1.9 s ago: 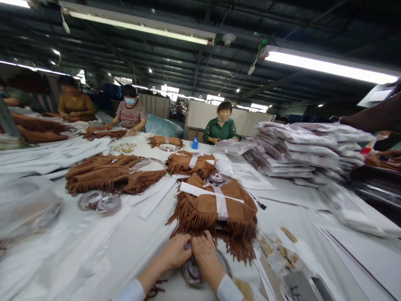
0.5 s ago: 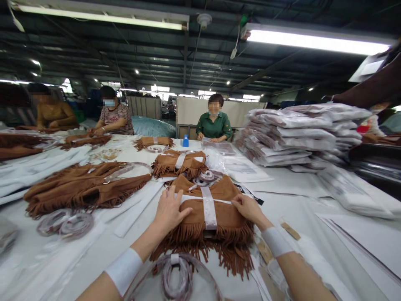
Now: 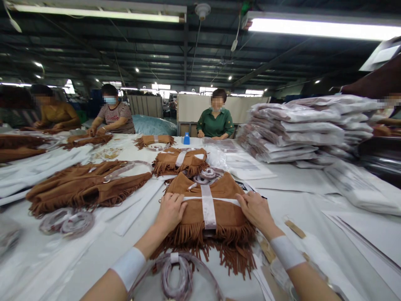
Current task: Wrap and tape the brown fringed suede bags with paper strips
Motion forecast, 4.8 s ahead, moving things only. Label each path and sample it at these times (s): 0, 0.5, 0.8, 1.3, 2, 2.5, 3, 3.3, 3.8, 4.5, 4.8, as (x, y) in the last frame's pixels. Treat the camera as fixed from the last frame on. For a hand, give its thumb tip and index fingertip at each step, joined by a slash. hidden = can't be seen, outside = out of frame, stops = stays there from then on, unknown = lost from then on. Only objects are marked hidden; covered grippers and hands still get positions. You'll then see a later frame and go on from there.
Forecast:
brown fringed suede bag with coiled strap: (177, 286) (177, 286) (177, 286) (177, 286) (177, 286) (177, 286) (177, 286) (177, 286) (177, 286) outside outside
left hand: (187, 202)/(186, 197) (188, 205)/(185, 198) (187, 207)/(183, 194) (186, 206)/(181, 191) (141, 231)/(143, 208) unknown
right hand: (237, 195)/(239, 200) (231, 200)/(233, 205) (230, 203)/(231, 200) (231, 203)/(231, 200) (240, 239)/(241, 224) unknown

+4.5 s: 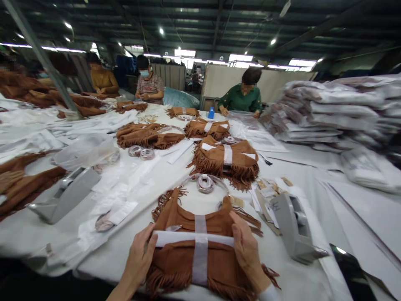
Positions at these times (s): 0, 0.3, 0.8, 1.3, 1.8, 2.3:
left hand: (155, 235)/(155, 223) (174, 247)/(171, 227) (172, 246)/(171, 229) (171, 240)/(171, 238) (171, 242)/(167, 234) (172, 236)/(170, 240)
right hand: (233, 227)/(228, 214) (249, 240)/(245, 240) (231, 237)/(232, 236) (228, 235)/(231, 245) (231, 235)/(233, 242) (233, 235)/(234, 244)

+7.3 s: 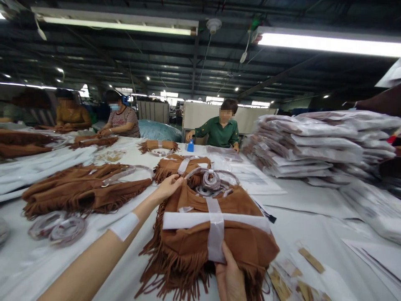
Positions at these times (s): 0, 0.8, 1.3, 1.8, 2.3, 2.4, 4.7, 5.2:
brown fringed suede bag with coiled strap: (215, 226) (214, 238) (213, 247) (206, 242) outside stops
left hand: (182, 179)/(181, 176) (173, 231)/(171, 213) (190, 209)/(184, 209) (187, 209)/(182, 214) stops
right hand: (225, 241)/(229, 231) (220, 255)/(218, 250) (238, 215)/(236, 212) (237, 220)/(234, 221) (217, 233)/(212, 219) (217, 233)/(212, 219) unknown

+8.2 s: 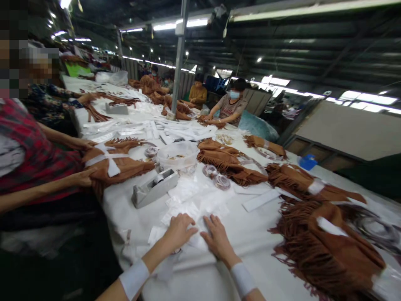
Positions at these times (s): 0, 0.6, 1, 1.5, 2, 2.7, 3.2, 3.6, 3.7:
small translucent wrapping strip: hidden hidden hidden hidden (207, 227) (213, 211) (216, 173) hidden hidden
bunch of thin translucent white wrapping sheets: (188, 213) (187, 218) (186, 216) (185, 216) (182, 211) (180, 209) (181, 207) (181, 208) (178, 209)
left hand: (193, 225)/(193, 223) (161, 251)/(155, 218) (159, 252)/(160, 236) (161, 251)/(162, 240) (156, 231)/(155, 235) (156, 222)/(156, 224) (156, 207)/(157, 207) stops
right hand: (204, 233)/(205, 217) (205, 234)/(212, 209) (204, 239)/(204, 228) (204, 243)/(202, 235) (210, 233)/(214, 241) (212, 212)/(213, 217) (214, 176)/(215, 177) unknown

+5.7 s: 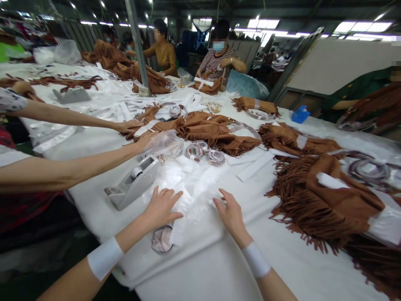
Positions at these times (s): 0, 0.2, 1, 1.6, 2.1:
left hand: (181, 211)/(183, 192) (171, 209)/(177, 193) (181, 213)/(181, 191) (166, 207)/(171, 191) (166, 209)/(170, 194)
right hand: (216, 200)/(218, 191) (209, 198)/(210, 195) (203, 212)/(202, 211) (206, 212)/(202, 208) (204, 209)/(203, 200)

